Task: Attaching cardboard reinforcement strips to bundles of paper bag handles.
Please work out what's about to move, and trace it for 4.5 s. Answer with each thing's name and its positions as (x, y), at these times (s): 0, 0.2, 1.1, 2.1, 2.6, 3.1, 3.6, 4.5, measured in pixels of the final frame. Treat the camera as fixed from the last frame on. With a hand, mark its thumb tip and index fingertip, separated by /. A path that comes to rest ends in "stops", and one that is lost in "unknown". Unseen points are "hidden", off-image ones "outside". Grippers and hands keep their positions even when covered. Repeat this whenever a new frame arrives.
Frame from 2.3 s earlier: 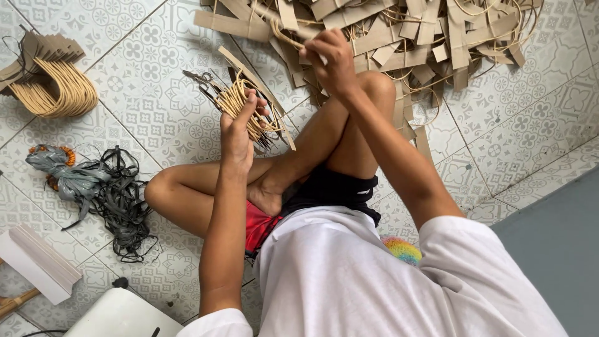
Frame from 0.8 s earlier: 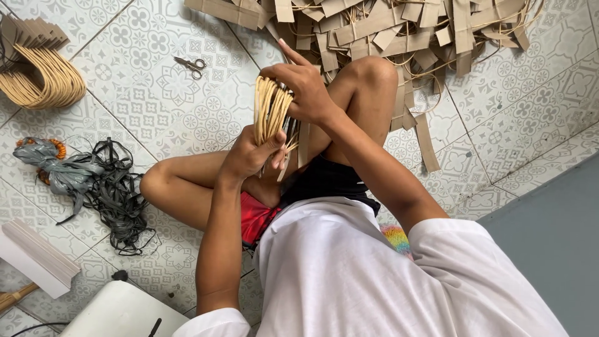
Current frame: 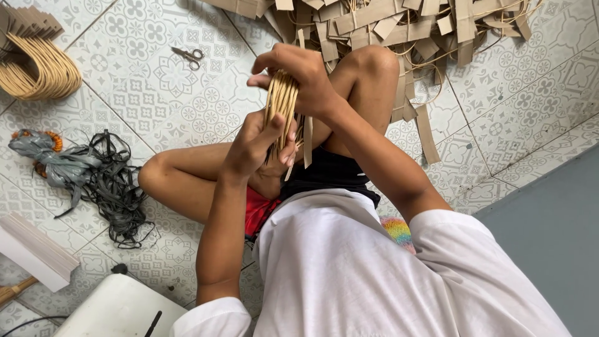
bundle of paper bag handles with cardboard strips: (284, 114) (293, 107) (304, 95) (248, 110) (241, 104) (226, 105) (238, 123) (235, 146)
paper handle with cardboard strip: (284, 4) (284, 4) (284, 4) (284, 4) outside (240, 97) (262, 151) (279, 167)
left hand: (277, 120)/(291, 138) (287, 124)/(291, 141) (291, 114)/(292, 145) (230, 103)/(242, 125) (226, 99)/(246, 117) (242, 100)/(250, 92) (262, 131)/(262, 122) (260, 160)/(261, 152)
right hand: (250, 84)/(259, 77) (259, 78)/(276, 73) (266, 49)/(316, 70) (304, 9)/outside (294, 19)/(287, 27) (250, 123)/(256, 115) (257, 142)/(264, 140) (291, 97)/(281, 75)

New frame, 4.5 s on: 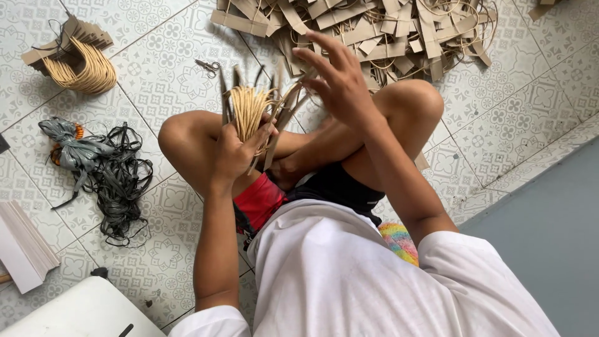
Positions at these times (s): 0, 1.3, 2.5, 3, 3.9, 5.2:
bundle of paper bag handles with cardboard strips: (249, 112) (252, 88) (243, 77) (237, 92) (247, 85) (308, 124)
paper handle with cardboard strip: (291, 103) (298, 82) (287, 74) (287, 139) (281, 65) hidden
left hand: (270, 127)/(271, 122) (268, 116)/(270, 112) (250, 81)/(258, 79) (246, 102)/(255, 103) (261, 98)/(274, 106) (310, 143)/(291, 173)
right hand: (301, 80)/(296, 54) (321, 62)/(314, 64) (276, 131)/(264, 124) (297, 164)/(304, 161) (299, 98)/(311, 70) (296, 98)/(316, 108)

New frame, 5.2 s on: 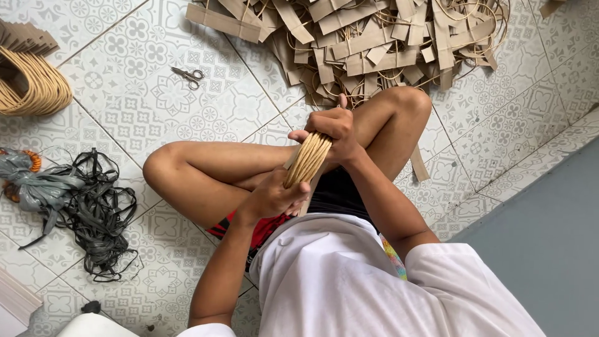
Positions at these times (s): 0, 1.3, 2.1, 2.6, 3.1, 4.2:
bundle of paper bag handles with cardboard strips: (308, 161) (271, 83) (271, 82) (258, 86) (244, 94) (253, 113)
paper handle with cardboard strip: hidden (337, 10) (337, 10) (335, 6) (347, 40) (284, 95)
left hand: (313, 187)/(293, 212) (262, 66)/(272, 91) (258, 66)/(267, 90) (242, 71)/(255, 92) (234, 82)/(248, 97) (268, 124)/(287, 116)
right hand: (293, 133)/(314, 140) (333, 41)/(340, 32) (325, 36)/(334, 22) (328, 23)/(326, 22) (348, 43)/(346, 41) (286, 143)/(286, 137)

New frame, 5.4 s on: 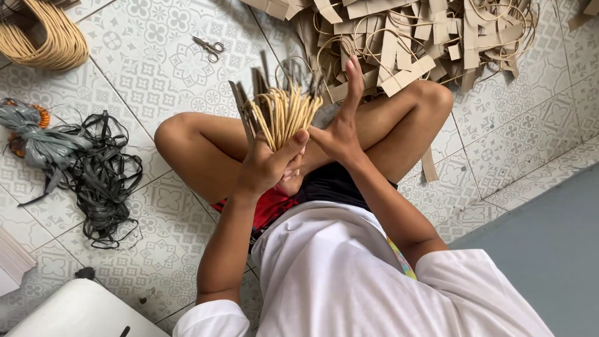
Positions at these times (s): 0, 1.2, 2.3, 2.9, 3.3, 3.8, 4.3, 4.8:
bundle of paper bag handles with cardboard strips: (280, 114) (311, 156) (255, 112) (240, 106) (238, 103) (270, 106) (300, 144) (314, 142)
paper handle with cardboard strip: hidden (347, 89) (347, 89) (341, 101) (367, 88) (339, 128) hidden hidden
left hand: (305, 138)/(304, 143) (304, 183)/(276, 190) (244, 117)/(244, 130) (227, 105)/(233, 120) (243, 98)/(249, 110) (301, 132)/(293, 141) (316, 178)/(301, 186) (317, 188)/(298, 201)
right hand: (293, 124)/(349, 65) (317, 146)/(329, 142) (327, 58)/(328, 36) (337, 48)/(337, 46) (348, 55)/(346, 50) (287, 94)/(290, 88) (296, 118)/(284, 119) (312, 107)/(307, 110)

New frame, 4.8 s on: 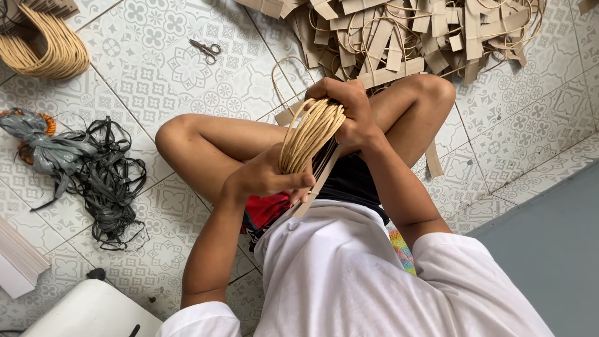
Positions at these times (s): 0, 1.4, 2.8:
bundle of paper bag handles with cardboard strips: (311, 139) (284, 140) (236, 93)
paper handle with cardboard strip: (290, 105) (290, 105) (337, 122)
left hand: (315, 184)/(298, 198) (272, 124)/(273, 163) (248, 104)/(254, 104)
right hand: (307, 103)/(303, 107) (274, 126)/(280, 113) (321, 84)/(321, 80)

